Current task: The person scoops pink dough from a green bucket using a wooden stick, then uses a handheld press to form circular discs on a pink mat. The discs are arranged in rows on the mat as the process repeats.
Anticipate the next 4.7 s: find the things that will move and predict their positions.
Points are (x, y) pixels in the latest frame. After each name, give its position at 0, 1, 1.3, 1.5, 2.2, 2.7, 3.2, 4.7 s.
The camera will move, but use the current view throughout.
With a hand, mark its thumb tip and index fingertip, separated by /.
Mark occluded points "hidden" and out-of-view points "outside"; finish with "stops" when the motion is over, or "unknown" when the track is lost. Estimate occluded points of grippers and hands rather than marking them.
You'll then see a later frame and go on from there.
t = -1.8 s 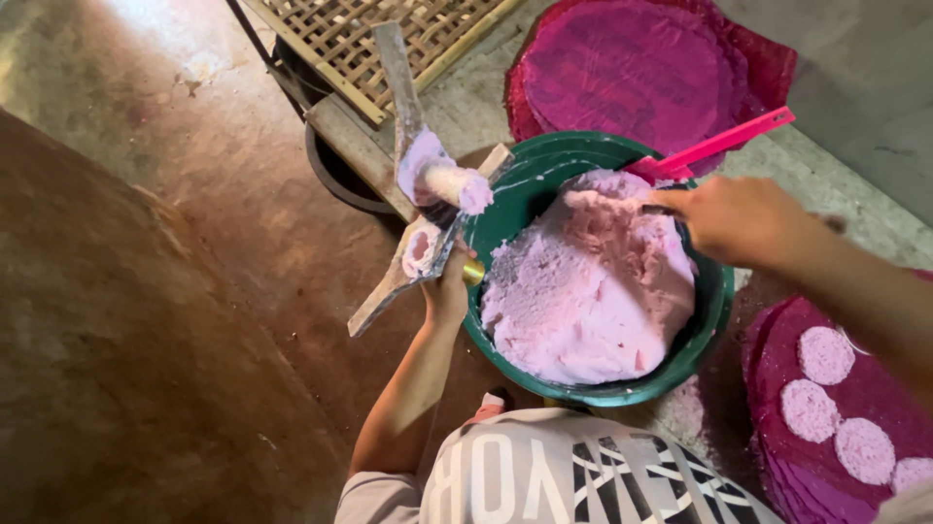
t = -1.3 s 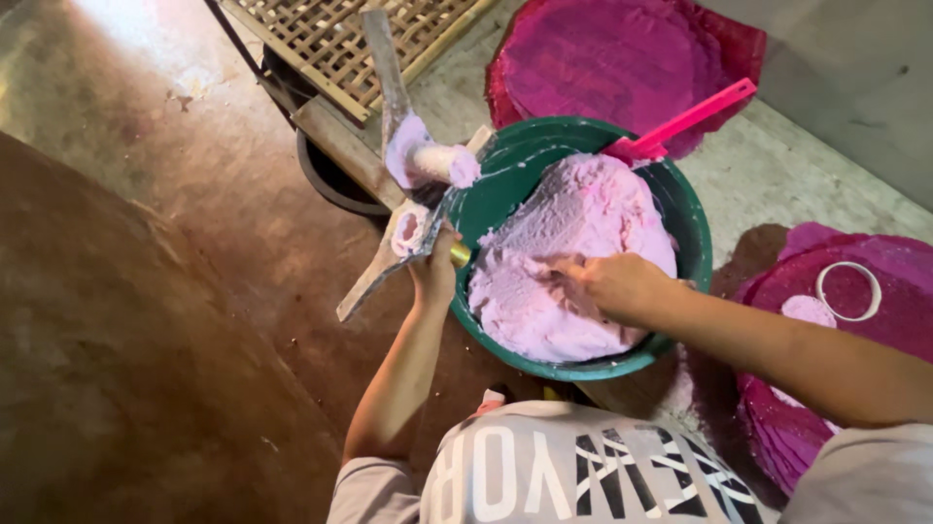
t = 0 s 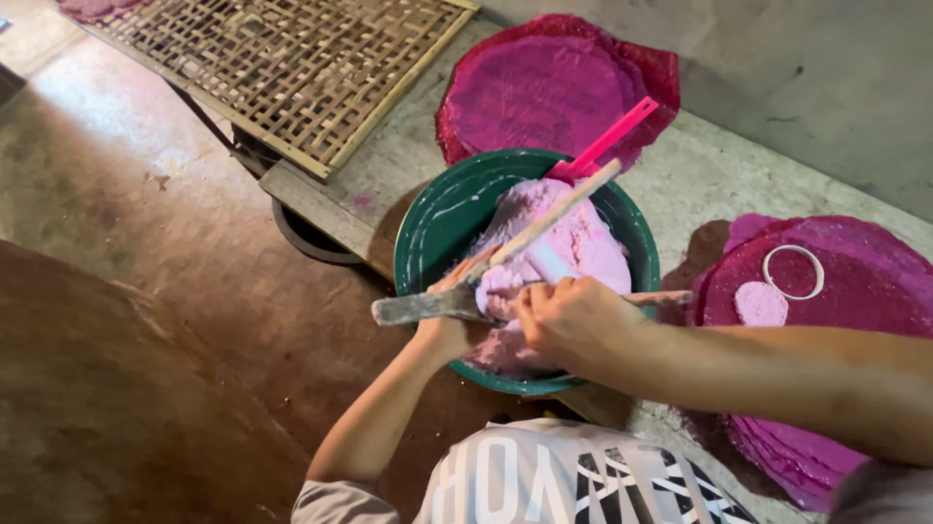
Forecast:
wooden dough press with brass nozzle: (474, 288) (442, 210) (485, 238) (464, 279) (463, 280) (428, 233) (386, 193) outside
wooden scooping stick: (605, 298) (537, 305) (574, 272) (600, 300) (629, 310) (545, 316) (547, 315) (492, 327)
round pink mesh mat with dough discs: (824, 323) (824, 323) (824, 323) (824, 323) (824, 323) (824, 323) (824, 323) (879, 341)
left hand: (500, 301)/(490, 241) (455, 236)/(432, 190) (460, 245)/(449, 197) (493, 291)/(483, 236) (476, 291)/(465, 239) (450, 249)/(433, 220) (424, 214)/(394, 187) (801, 277)/(794, 240)
right hand: (544, 337)/(541, 286) (548, 317)/(530, 281) (575, 283)/(556, 273) (538, 321)/(540, 291) (570, 342)/(569, 299) (553, 322)/(534, 290) (550, 331)/(527, 292) outside/(922, 438)

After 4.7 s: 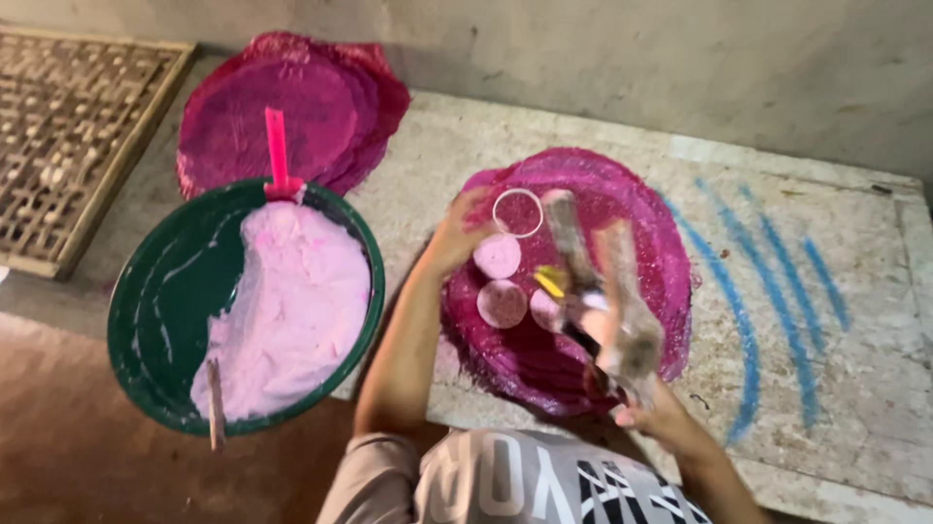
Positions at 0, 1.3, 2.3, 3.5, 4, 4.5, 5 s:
wooden dough press with brass nozzle: (605, 313) (509, 315) (516, 268) (517, 257) (581, 267) (684, 312) (633, 297)
white ring mold: (518, 213) (518, 213) (518, 213) (518, 213) (492, 314) (523, 276) (534, 281)
round pink mesh mat with dough discs: (566, 277) (539, 280) stops
left hand: (496, 243)/(488, 211) (384, 242)/(441, 216) (435, 215)/(444, 207) (434, 195)/(451, 193) (491, 335)/(490, 265) (517, 299)/(526, 230) (530, 242)/(538, 216)
right hand: (624, 415)/(607, 348) (593, 354)/(539, 388) (559, 271)/(571, 330) (550, 273)/(564, 316) (630, 324)/(579, 322) (717, 375)/(653, 349) (674, 343)/(625, 362)

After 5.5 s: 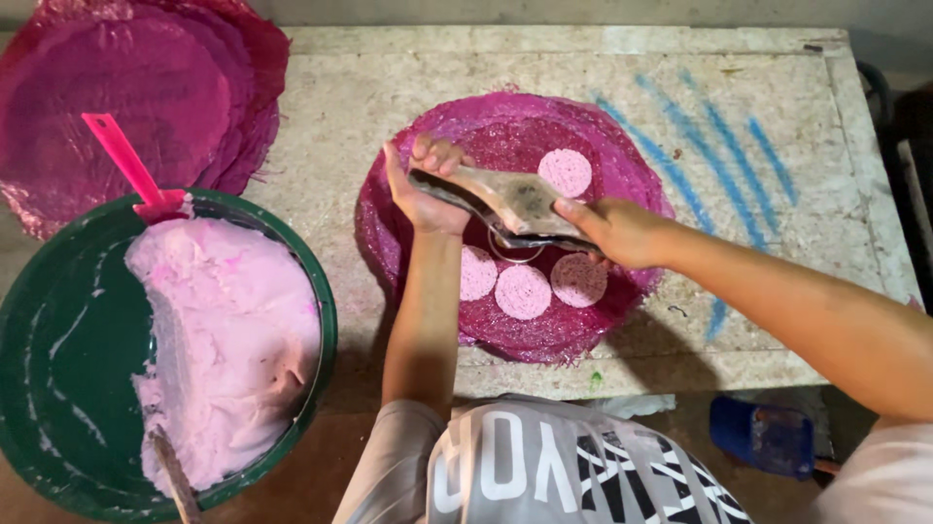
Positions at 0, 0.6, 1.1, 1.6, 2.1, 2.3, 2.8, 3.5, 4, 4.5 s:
wooden dough press with brass nozzle: (513, 204) (521, 192) (530, 199) (519, 193) (649, 207) (717, 228) (594, 298) (528, 515) (206, 447) outside
wooden scooping stick: (173, 475) (173, 475) (173, 475) (173, 475) (173, 475) (173, 475) (173, 475) (173, 475) (194, 489) (215, 502)
white ring mold: (516, 236) (516, 236) (516, 236) (516, 236) (515, 237) (514, 229) (477, 203) stops
left hand: (384, 145)/(419, 159) (407, 134)/(435, 152) (420, 147)/(444, 160) (402, 131)/(435, 140) (532, 266)/(494, 199) (532, 255)/(484, 189) (590, 316)/(606, 246) (467, 500)/(491, 461) (174, 496)/(166, 472) (9, 483)/outside
right hand: (566, 203)/(585, 249) (569, 200)/(587, 226) (573, 203)/(603, 244) (564, 194)/(578, 229) (688, 281)/(630, 274) (738, 294)/(678, 292) (657, 348)/(652, 319) outside/(591, 492) (253, 330)/(215, 341) (170, 520)/(172, 514)

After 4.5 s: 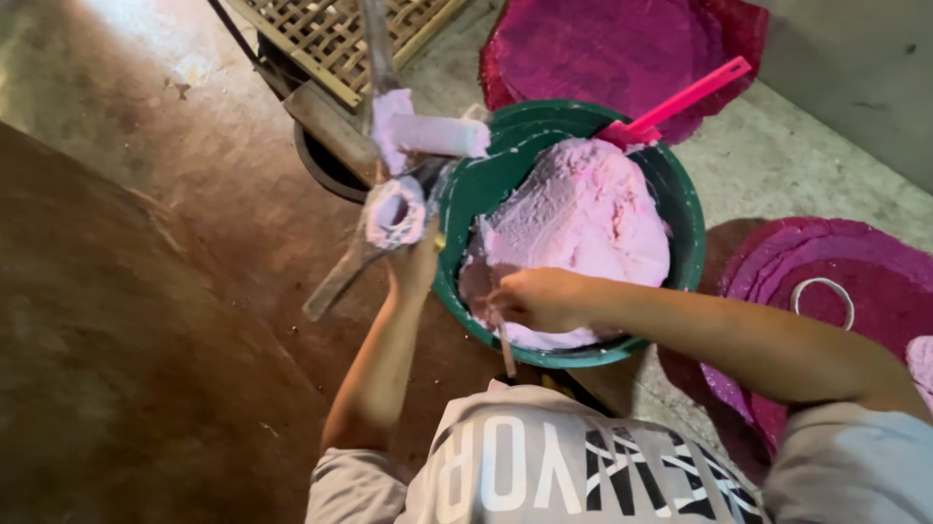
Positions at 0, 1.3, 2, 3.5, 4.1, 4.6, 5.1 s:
wooden dough press with brass nozzle: (397, 182) (419, 188) (407, 161) (473, 153) (497, 243) (496, 242) (495, 229)
wooden scooping stick: (503, 338) (562, 184) (624, 220) (574, 258) (644, 270) (642, 272) (657, 290)
left hand: (434, 216)/(421, 207) (452, 211)/(422, 173) (440, 178)/(424, 148) (499, 187)/(478, 137) (529, 262)/(523, 208) (528, 257)/(524, 195) (511, 242)/(501, 180)
right hand: (501, 323)/(490, 320) (579, 194)/(580, 196) (638, 241)/(609, 215) (586, 273)/(568, 229) (563, 292)/(569, 255) (554, 296)/(564, 256) (565, 297)/(578, 254)

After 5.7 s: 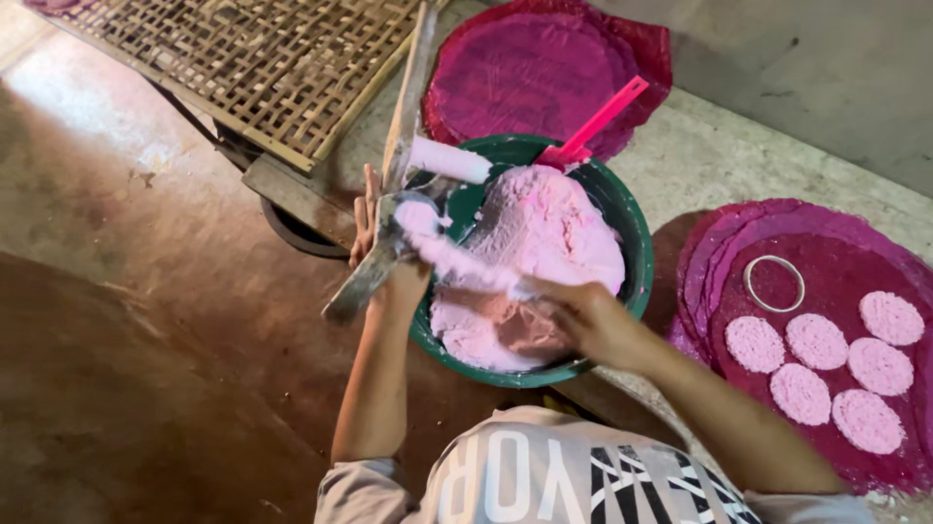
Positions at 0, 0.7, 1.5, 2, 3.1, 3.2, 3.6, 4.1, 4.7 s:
wooden dough press with brass nozzle: (401, 204) (423, 240) (449, 197) (345, 189) (920, 414) (908, 372) outside outside outside
wooden scooping stick: (539, 294) (585, 161) (502, 213) (525, 211) (559, 211) stops
white ring mold: (774, 284) (774, 284) (774, 284) (774, 284) (774, 284) (774, 284) (774, 284) (774, 284) (794, 301)
round pink mesh mat with dough discs: (816, 338) (816, 338) (816, 338) (816, 338) (816, 338) (816, 338) (818, 309) (862, 310) (856, 290)
left hand: (439, 218)/(399, 173) (408, 278)/(411, 248) (478, 251)/(463, 212) (397, 243)/(395, 232) (854, 420)/(868, 385) (855, 388)/(876, 350) (716, 252)/(710, 233) (753, 334)/(737, 280) (782, 334)/(802, 300)
right hand: (547, 306)/(522, 271) (611, 189)/(586, 150) (508, 228)/(502, 205) (530, 234)/(521, 180) outside outside/(891, 403) (926, 500)/(929, 462) outside (913, 492)/(901, 466)

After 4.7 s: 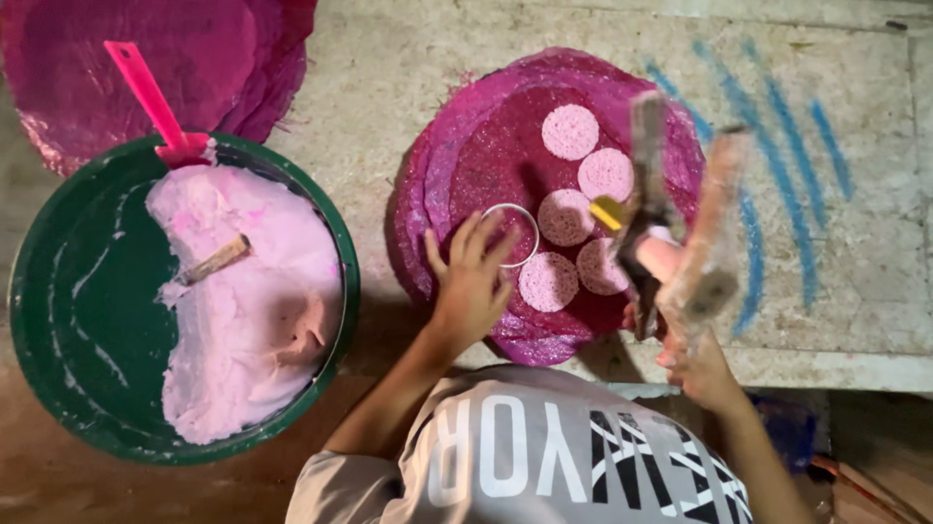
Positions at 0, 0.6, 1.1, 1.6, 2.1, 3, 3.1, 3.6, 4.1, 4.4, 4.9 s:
wooden dough press with brass nozzle: (671, 255) (567, 211) (505, 208) (517, 190) (536, 194) (648, 188) (685, 188) (723, 202) (544, 181) (495, 161) (511, 139)
white ring mold: (507, 234) (494, 237) (494, 237) (494, 237) (494, 237) (495, 248) (498, 249) (509, 183) (504, 187) stops
left hand: (507, 276)/(511, 232) (436, 166)/(449, 128) (362, 153)/(384, 136) (394, 117)/(418, 112) (419, 126)/(440, 115) (499, 289)/(494, 199) (497, 289)/(494, 200) (521, 199)/(500, 127) (392, 101)/(456, 94) (366, 103)/(404, 110) (397, 84)/(424, 94)
right hand: (665, 349)/(662, 318) (649, 217)/(616, 265) (565, 211)/(577, 279) (576, 208)/(583, 246) (588, 209)/(601, 267) (719, 272)/(641, 236) (751, 274)/(671, 229) (786, 282)/(699, 234) (599, 180)/(596, 241) (549, 165)/(582, 218) (556, 151)/(581, 177)

